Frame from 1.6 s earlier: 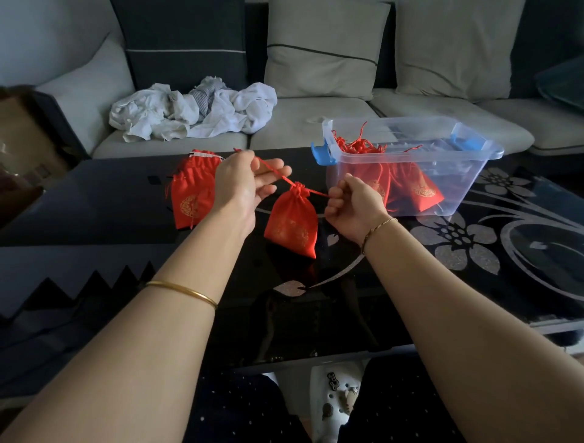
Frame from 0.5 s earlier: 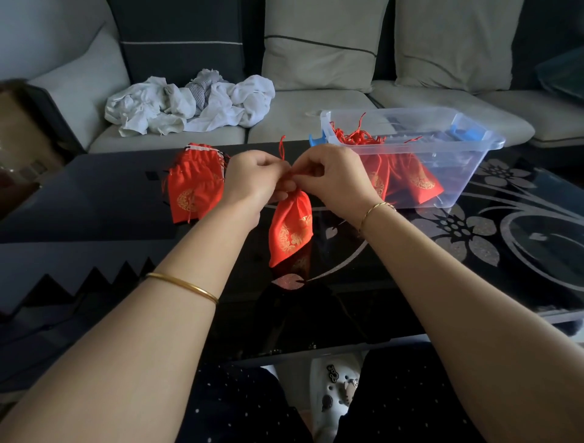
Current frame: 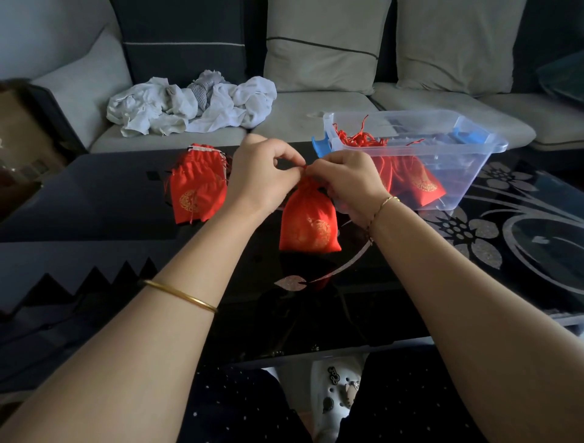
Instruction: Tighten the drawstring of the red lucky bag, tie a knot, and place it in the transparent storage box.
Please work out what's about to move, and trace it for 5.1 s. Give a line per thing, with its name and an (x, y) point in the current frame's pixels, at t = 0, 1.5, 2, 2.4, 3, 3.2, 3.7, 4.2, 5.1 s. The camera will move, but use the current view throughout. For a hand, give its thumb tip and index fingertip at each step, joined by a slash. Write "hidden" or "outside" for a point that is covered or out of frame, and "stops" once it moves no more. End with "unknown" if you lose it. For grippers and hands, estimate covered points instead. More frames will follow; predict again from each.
red lucky bag with gold emblem: (308, 219) (362, 183) (403, 81) (375, 132) (367, 167) stops
small plain red pouch: hidden hidden hidden hidden hidden hidden (270, 234) (284, 255) (287, 226)
red lucky bag with gold emblem: (197, 188) (197, 188) (197, 188) (197, 188) (197, 188) (201, 185) (213, 203) (210, 209) (210, 209)
left hand: (301, 168)/(304, 160) (356, 122)/(361, 139) (356, 110)/(362, 121) (339, 132)/(343, 135) (256, 191)/(256, 180) (216, 217)/(211, 201) (269, 223)/(267, 233) (279, 228)/(275, 227) (253, 205)/(256, 211)
right hand: (306, 168)/(309, 176) (351, 164)/(361, 163) (418, 69)/(414, 70) (387, 116)/(389, 124) (311, 151)/(295, 147) (287, 204)/(275, 201) (305, 210)/(294, 213) (318, 224)/(299, 216) (343, 200)/(334, 203)

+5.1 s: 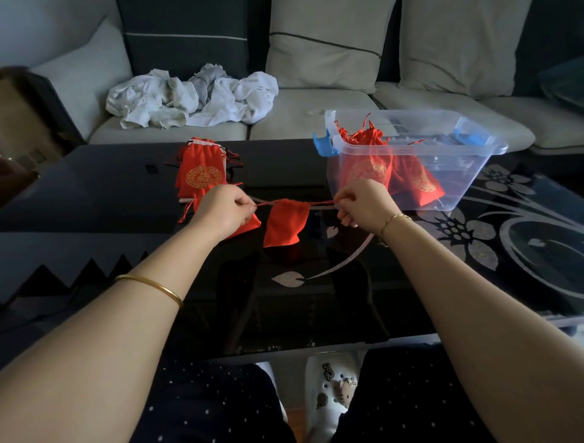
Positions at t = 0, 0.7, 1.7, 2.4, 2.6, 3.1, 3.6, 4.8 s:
small plain red pouch: (286, 223) (290, 215) (306, 230) (306, 226) (310, 237) (303, 213) (307, 225) (303, 226)
left hand: (253, 201)/(255, 206) (224, 184)/(234, 192) (313, 166)/(312, 174) (305, 179)/(318, 166) (302, 172)/(315, 156) (268, 166)/(270, 186) (265, 163)/(271, 177) (291, 182)/(298, 190)
right hand: (343, 198)/(334, 200) (355, 177)/(359, 190) (318, 141)/(303, 171) (308, 180)/(295, 180) (300, 189)/(290, 191) (328, 165)/(330, 176) (335, 176)/(331, 186) (295, 197)/(298, 191)

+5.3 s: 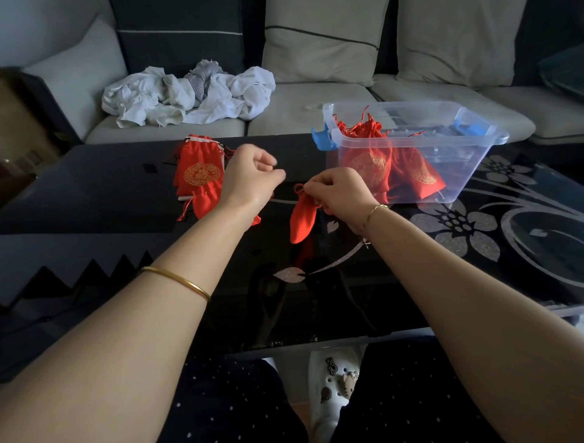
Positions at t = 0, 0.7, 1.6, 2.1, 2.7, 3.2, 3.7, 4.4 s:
small plain red pouch: (303, 217) (308, 212) (370, 175) (406, 143) (402, 176) stops
red lucky bag with gold emblem: (208, 201) (208, 201) (208, 201) (208, 201) (207, 204) (277, 241) (278, 253) (291, 231)
left hand: (280, 171)/(275, 163) (289, 177)/(289, 181) (353, 135)/(355, 139) (352, 115)/(359, 109) (250, 201)/(240, 188) (283, 240)/(285, 247) (268, 222)/(262, 221) (288, 194)/(285, 185)
right hand: (306, 185)/(304, 194) (314, 185)/(312, 187) (382, 153)/(382, 156) (426, 116)/(421, 114) (304, 156)/(296, 165) (285, 217)/(275, 218) (306, 229)/(295, 225) (340, 189)/(334, 196)

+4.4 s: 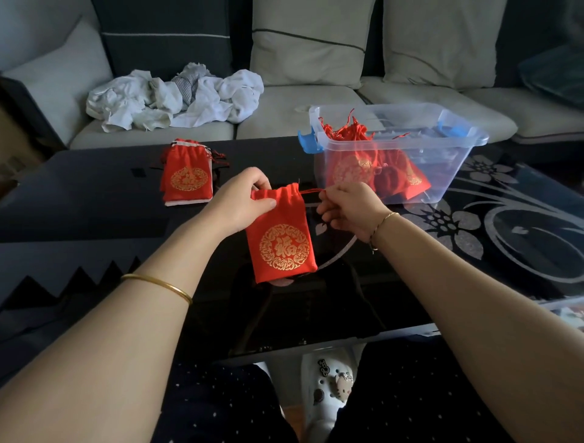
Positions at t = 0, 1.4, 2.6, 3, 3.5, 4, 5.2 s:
red lucky bag with gold emblem: (280, 235) (280, 204) (296, 223) (293, 221) (297, 241) (289, 203) (295, 232)
left hand: (275, 198)/(272, 189) (208, 160)/(217, 165) (295, 142)/(305, 145) (292, 161)/(302, 152) (290, 152)/(299, 127) (257, 145)/(265, 164) (294, 172)/(297, 180)
right hand: (327, 192)/(321, 199) (362, 173)/(362, 178) (300, 137)/(302, 166) (307, 151)/(302, 167) (288, 171)/(278, 178) (320, 142)/(320, 159) (301, 163)/(302, 170)

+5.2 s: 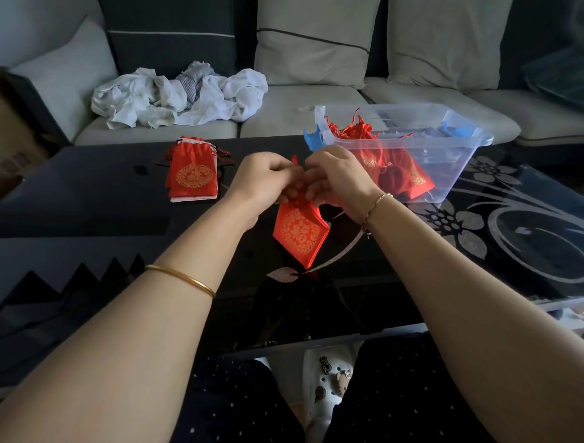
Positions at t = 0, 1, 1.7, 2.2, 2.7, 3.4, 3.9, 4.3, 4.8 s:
red lucky bag with gold emblem: (300, 228) (294, 219) (293, 211) (305, 207) (310, 198) (430, 98) (430, 163) stops
left hand: (300, 169)/(304, 177) (264, 159)/(264, 145) (302, 170)/(303, 166) (282, 161)/(284, 166) (312, 154)/(314, 158) (350, 131)/(359, 122) (315, 127)/(320, 119) (211, 208)/(204, 197) (214, 203)/(208, 193)
right hand: (307, 160)/(308, 168) (302, 173)/(299, 180) (303, 175)/(309, 176) (320, 168)/(317, 170) (307, 186)/(320, 166) (458, 64)/(447, 54) (439, 89)/(424, 82) (275, 190)/(260, 186) (264, 206)/(255, 199)

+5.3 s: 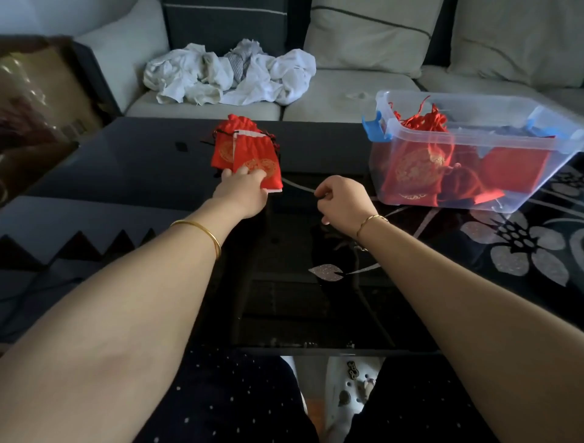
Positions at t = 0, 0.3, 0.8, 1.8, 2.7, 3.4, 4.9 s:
red lucky bag with gold emblem: (257, 163) (285, 202) (281, 204) (335, 205) (331, 206) (331, 201) (333, 221)
pale pink pouch: (270, 190) (264, 180) (307, 214) stops
left hand: (262, 185)/(263, 171) (277, 201)/(280, 192) (263, 178)/(260, 177) (300, 170)/(312, 156) (270, 150)/(266, 172) (297, 97)/(307, 118) (356, 135)/(378, 114)
right hand: (324, 201)/(314, 194) (332, 204)/(321, 206) (334, 204)/(325, 201) (379, 168)/(369, 168) (387, 158)/(386, 188) (422, 106)/(417, 130) (351, 146)/(335, 162)

